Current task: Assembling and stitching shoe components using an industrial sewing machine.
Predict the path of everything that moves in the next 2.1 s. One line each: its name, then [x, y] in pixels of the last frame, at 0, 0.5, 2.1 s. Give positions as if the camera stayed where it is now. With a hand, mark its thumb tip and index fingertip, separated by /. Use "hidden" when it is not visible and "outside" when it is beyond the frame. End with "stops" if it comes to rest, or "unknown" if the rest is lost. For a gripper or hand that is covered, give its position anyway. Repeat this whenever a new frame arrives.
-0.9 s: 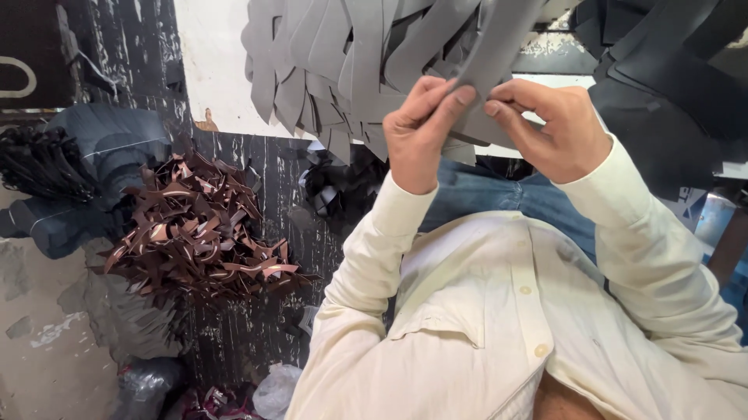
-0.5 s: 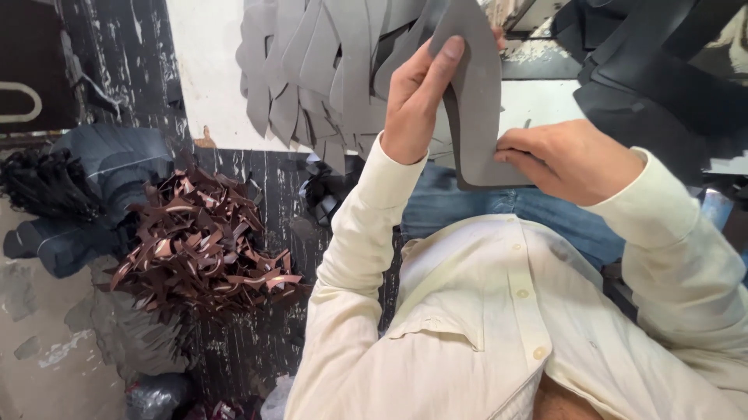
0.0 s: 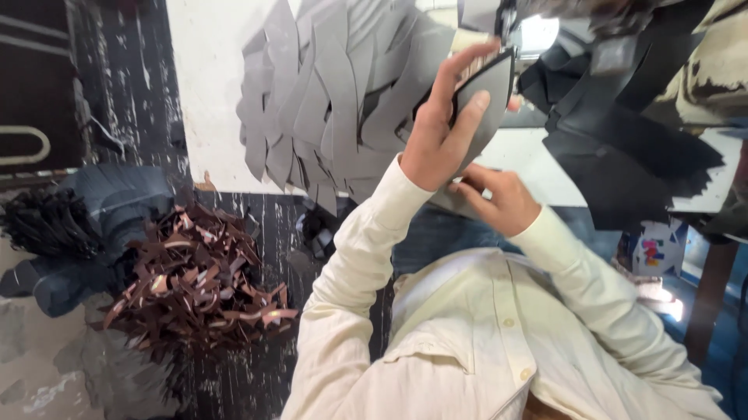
grey shoe upper piece with black backing: [482, 138] [467, 134] [464, 121]
left hand: [483, 98]/[485, 51] [485, 71]/[493, 43] [506, 63]/[504, 4]

